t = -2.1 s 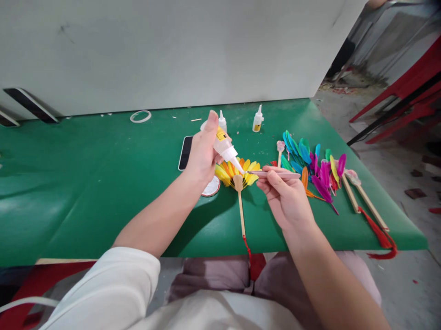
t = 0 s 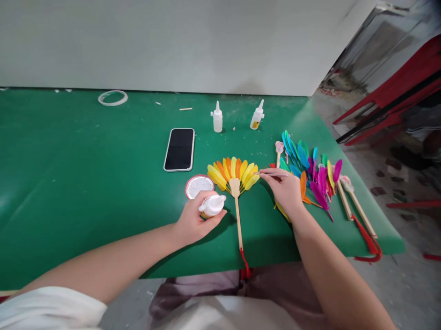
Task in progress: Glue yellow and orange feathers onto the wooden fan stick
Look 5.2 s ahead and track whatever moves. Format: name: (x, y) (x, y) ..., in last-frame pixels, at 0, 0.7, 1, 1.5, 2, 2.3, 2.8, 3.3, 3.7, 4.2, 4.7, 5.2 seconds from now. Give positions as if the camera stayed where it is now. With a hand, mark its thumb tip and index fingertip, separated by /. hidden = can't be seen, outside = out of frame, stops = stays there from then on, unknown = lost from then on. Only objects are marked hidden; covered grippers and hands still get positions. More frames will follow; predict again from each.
white glue bottle with yellow label: (212, 206) (213, 205) (213, 206) (213, 205) (214, 205) (215, 205) (215, 205) (215, 205) (215, 205) (215, 205) (216, 206) (213, 187)
left hand: (222, 211)/(218, 202) (222, 211)/(217, 201) (221, 210)/(218, 200) (221, 210)/(218, 201) (222, 210)/(219, 201) (223, 210)/(219, 201) (223, 210)/(219, 201) (223, 211)/(219, 201) (223, 210)/(219, 202) (223, 210)/(219, 202) (223, 210)/(220, 202) (221, 195)/(222, 184)

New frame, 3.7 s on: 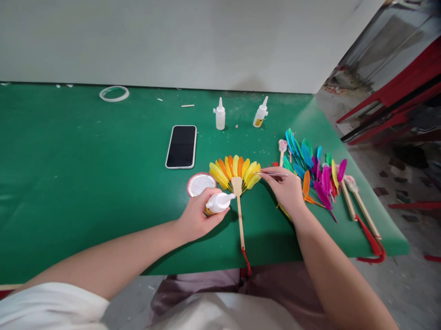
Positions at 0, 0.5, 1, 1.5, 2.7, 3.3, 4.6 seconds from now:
white glue bottle with yellow label: (218, 204) (218, 204) (219, 204) (216, 186) (240, 135) stops
left hand: (225, 208)/(222, 200) (225, 209)/(222, 200) (225, 208)/(223, 201) (224, 194)/(225, 182) (251, 173)/(252, 176) (243, 168)/(255, 164) (249, 174)/(257, 175)

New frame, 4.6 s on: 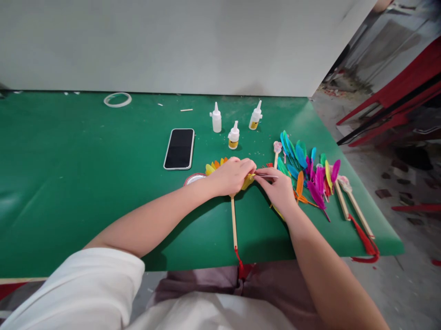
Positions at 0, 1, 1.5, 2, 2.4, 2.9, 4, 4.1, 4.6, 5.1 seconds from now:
metal tweezers: (265, 175) (266, 175) (266, 175) (266, 175) (266, 175) (267, 175) (267, 174) (268, 174) (270, 173) (275, 172)
left hand: (243, 175)/(251, 176) (242, 174)/(250, 176) (242, 174)/(250, 176) (244, 174)/(250, 177) (244, 175)/(251, 178) (245, 174)/(251, 178) (245, 170)/(256, 168) stops
right hand: (255, 176)/(253, 173) (256, 176)/(253, 173) (255, 176)/(253, 173) (255, 176)/(254, 173) (256, 176)/(254, 173) (256, 176)/(254, 173) (255, 176)/(254, 173) (256, 175)/(255, 172) (258, 175)/(257, 172) (263, 172)/(262, 170)

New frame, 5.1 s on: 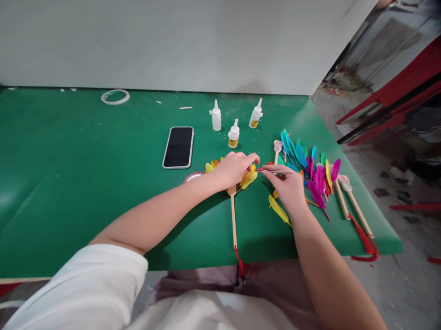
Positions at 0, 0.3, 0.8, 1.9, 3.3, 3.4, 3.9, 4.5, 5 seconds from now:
left hand: (247, 168)/(257, 165) (249, 168)/(257, 165) (249, 168)/(258, 164) (247, 167)/(262, 160) (243, 167)/(264, 158) (242, 166)/(263, 158) (240, 168)/(263, 156) (243, 166)/(263, 147) (235, 139)/(242, 129)

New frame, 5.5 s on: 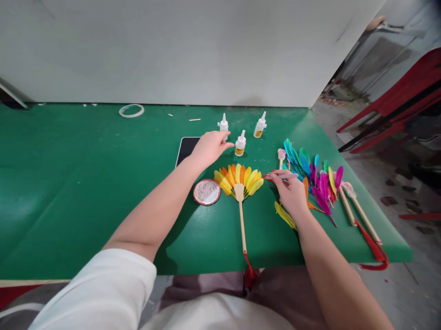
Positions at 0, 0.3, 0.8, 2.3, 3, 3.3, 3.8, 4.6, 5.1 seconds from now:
white glue bottle with yellow label: (240, 145) (240, 145) (233, 141) (175, 180) (173, 176) (174, 174) (171, 183) (167, 178) (168, 177)
metal tweezers: (281, 177) (299, 172) (283, 225) (231, 183) stops
left hand: (234, 146)/(232, 135) (245, 153)/(238, 131) (243, 143)/(237, 142) (175, 174)/(186, 177) (167, 168)/(180, 171) (167, 171)/(183, 173) (171, 169)/(182, 184) (165, 170)/(177, 178) (164, 168)/(178, 176)
right hand: (272, 174)/(269, 176) (288, 168)/(283, 169) (288, 224)/(278, 217) (221, 184)/(218, 181) (221, 183)/(222, 183) (220, 184)/(221, 184) (220, 184)/(219, 185) (220, 182)/(219, 183) (221, 183)/(219, 181)

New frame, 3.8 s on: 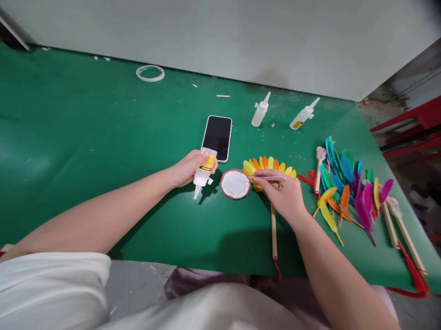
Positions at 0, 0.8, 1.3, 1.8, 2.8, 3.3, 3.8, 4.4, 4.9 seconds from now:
white glue bottle with yellow label: (205, 169) (200, 162) (201, 161) (200, 159) (201, 160) (201, 160) (201, 159) (209, 156) (206, 154)
metal tweezers: (268, 179) (269, 177) (268, 178) (268, 177) (260, 179) (259, 179) (267, 178) (270, 178) (258, 183)
left hand: (209, 152)/(212, 171) (202, 153)/(208, 163) (201, 151)/(208, 161) (201, 148)/(208, 159) (202, 149)/(209, 160) (204, 149)/(209, 160) (205, 147)/(207, 158) (212, 152)/(215, 157) (204, 138)/(215, 158)
right hand: (257, 178)/(253, 178) (258, 176)/(254, 176) (258, 177)/(254, 174) (258, 177)/(255, 174) (252, 180)/(248, 177) (251, 180)/(247, 177) (258, 177)/(253, 177) (260, 178)/(256, 176) (250, 184)/(247, 181)

